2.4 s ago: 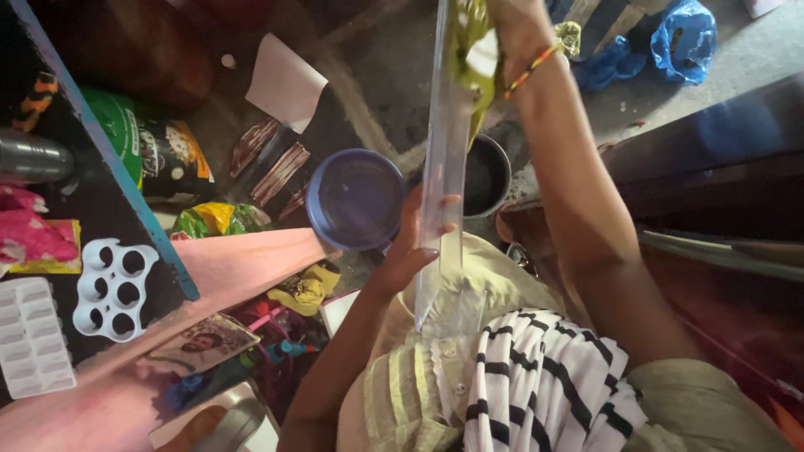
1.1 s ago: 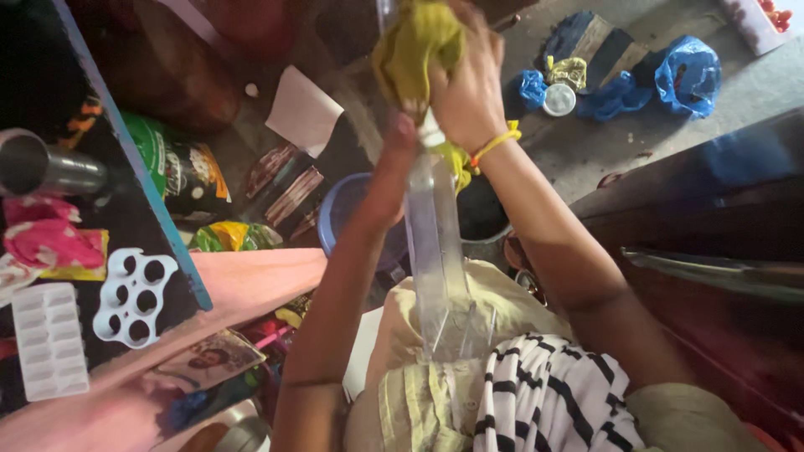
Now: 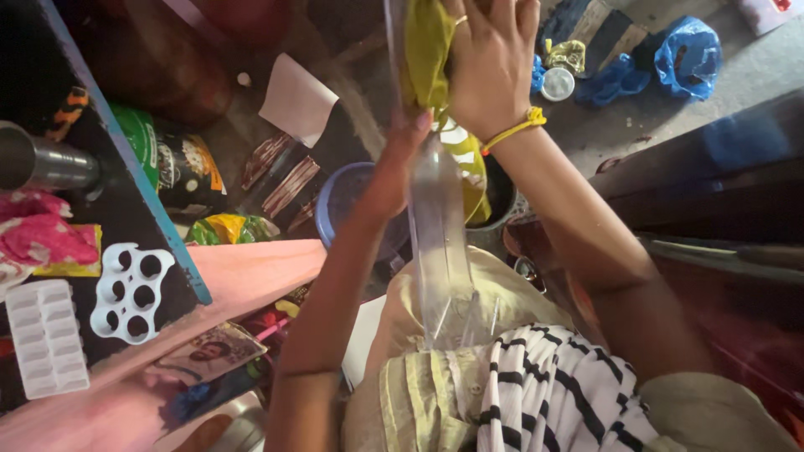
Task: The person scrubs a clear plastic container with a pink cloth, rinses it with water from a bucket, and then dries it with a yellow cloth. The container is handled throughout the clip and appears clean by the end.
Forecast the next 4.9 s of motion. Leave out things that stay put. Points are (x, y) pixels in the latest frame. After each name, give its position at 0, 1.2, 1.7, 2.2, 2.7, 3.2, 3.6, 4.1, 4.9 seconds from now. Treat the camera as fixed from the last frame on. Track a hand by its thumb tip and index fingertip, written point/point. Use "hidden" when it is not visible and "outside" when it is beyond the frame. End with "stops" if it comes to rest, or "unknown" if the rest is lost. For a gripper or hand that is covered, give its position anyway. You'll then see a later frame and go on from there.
clear plastic fridge door bin: (433, 157) hidden hidden (402, 215) (375, 185) (408, 179) (396, 179) (388, 184) (420, 181)
yellow cloth: (433, 69) (434, 294) (433, 209) (438, 256) (498, 198) (425, 272) (447, 274) (466, 263) (441, 272)
right hand: (448, 54)/outside (443, 350)/(431, 350) (410, 246)/(411, 250) (443, 270)/(428, 230) (492, 222)/(481, 187) (426, 278)/(410, 257) (452, 291)/(442, 270) (453, 261)/(459, 241) (442, 274)/(422, 252)

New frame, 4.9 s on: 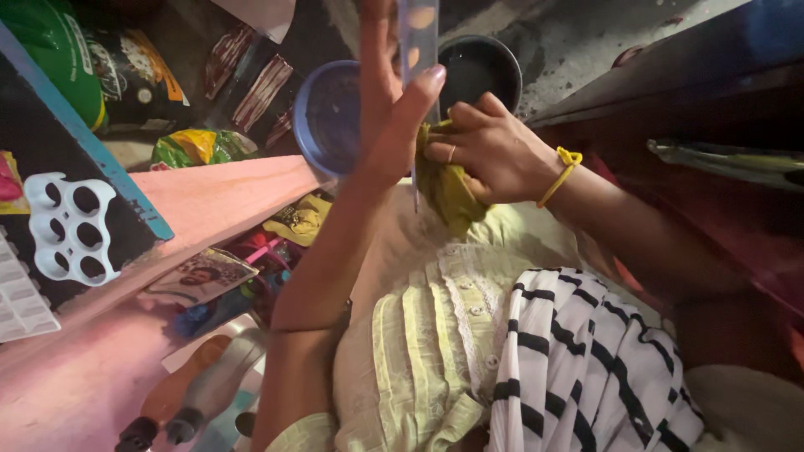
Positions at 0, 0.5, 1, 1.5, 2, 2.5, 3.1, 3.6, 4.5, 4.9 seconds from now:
clear plastic fridge door bin: (421, 63) (314, 37) (359, 36) (440, 71) (464, 114) (401, 122) (462, 146) (451, 186) (444, 192) (442, 187)
yellow cloth: (450, 182) (465, 189) (511, 73) (503, 134) (607, 95) (435, 113) (542, 112) (482, 152) (481, 151) (502, 159)
left hand: (434, 77)/outside (320, 40)/outside (344, 44)/(351, 11) (469, 157)/(442, 121) (379, 106)/(444, 91) (450, 162)/(444, 115) (467, 201)/(460, 142) (474, 207)/(475, 153) (492, 224)/(488, 187) (473, 221)/(455, 171)
right hand: (452, 184)/(427, 159) (458, 212)/(444, 197) (504, 135)/(509, 92) (544, 119)/(512, 83) (536, 130)/(545, 83) (472, 157)/(450, 120) (550, 146)/(534, 93) (492, 170)/(464, 127) (492, 190)/(486, 145) (521, 207)/(515, 162)

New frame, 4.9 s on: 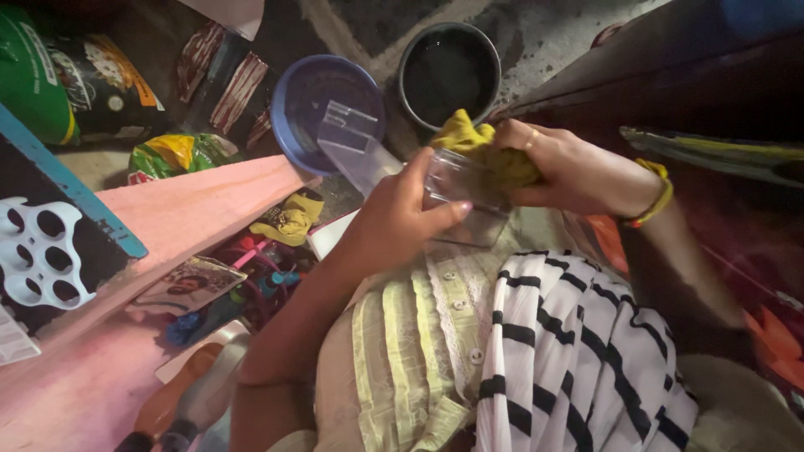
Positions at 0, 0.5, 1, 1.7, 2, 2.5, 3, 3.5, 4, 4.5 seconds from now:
clear plastic fridge door bin: (425, 182) (432, 181) (417, 180) (417, 180) (426, 178) (422, 181) (427, 171) (466, 94) (449, 88) (398, 81)
yellow cloth: (484, 151) (502, 151) (480, 117) (501, 111) (493, 110) (491, 120) (490, 129) (454, 153) (506, 91) (486, 90)
left hand: (456, 215)/(437, 166) (458, 209)/(440, 157) (466, 202)/(448, 151) (478, 198)/(464, 160) (463, 178)/(448, 147) (443, 180)/(431, 163) (414, 146)/(435, 155) (405, 118)/(424, 112) (402, 114)/(408, 109) (317, 119)/(375, 44)
right hand: (505, 198)/(496, 153) (522, 188)/(518, 142) (473, 164)/(463, 151) (475, 164)/(460, 146) (486, 167)/(473, 158) (494, 157)/(502, 152) (461, 194)/(451, 170) (469, 173)/(466, 158) (558, 67)/(524, 42) (516, 22)/(500, 37)

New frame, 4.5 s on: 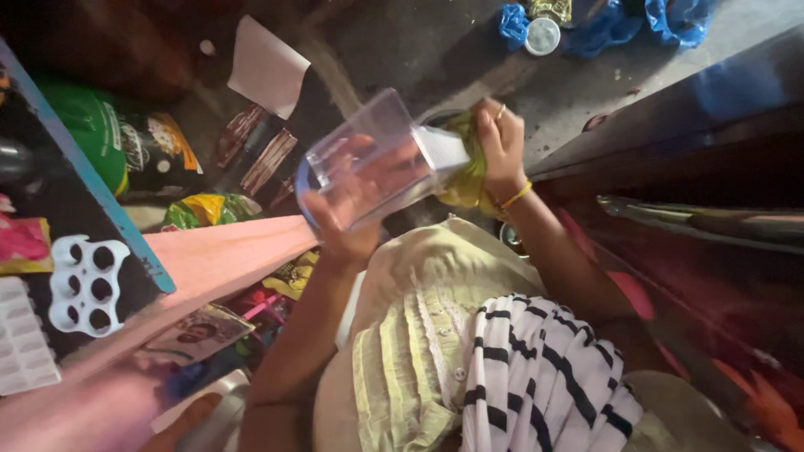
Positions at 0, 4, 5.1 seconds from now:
clear plastic fridge door bin: (383, 161) (390, 145) (361, 142)
yellow cloth: (465, 163) (449, 237) (400, 185)
left hand: (318, 191)/(366, 133) (303, 52)/(371, 31) (318, 142)/(365, 108)
right hand: (483, 111)/(474, 122) (441, 281)/(411, 276) (415, 197)/(407, 188)

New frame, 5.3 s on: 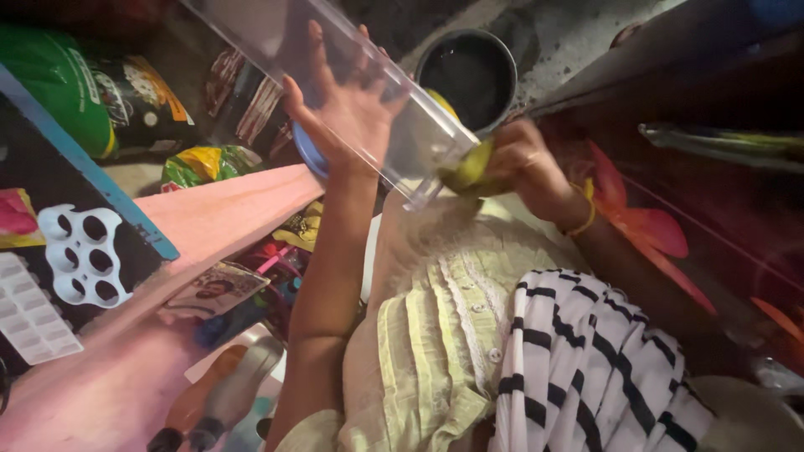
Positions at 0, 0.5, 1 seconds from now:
clear plastic fridge door bin: (339, 82) (374, 77) (390, 65)
yellow cloth: (467, 163) (474, 149) (497, 121)
left hand: (283, 85)/(316, 28) (336, 86)/(363, 48) (352, 46)/(390, 34)
right hand: (502, 172)/(500, 164) (543, 154)/(521, 123) (497, 198)/(501, 143)

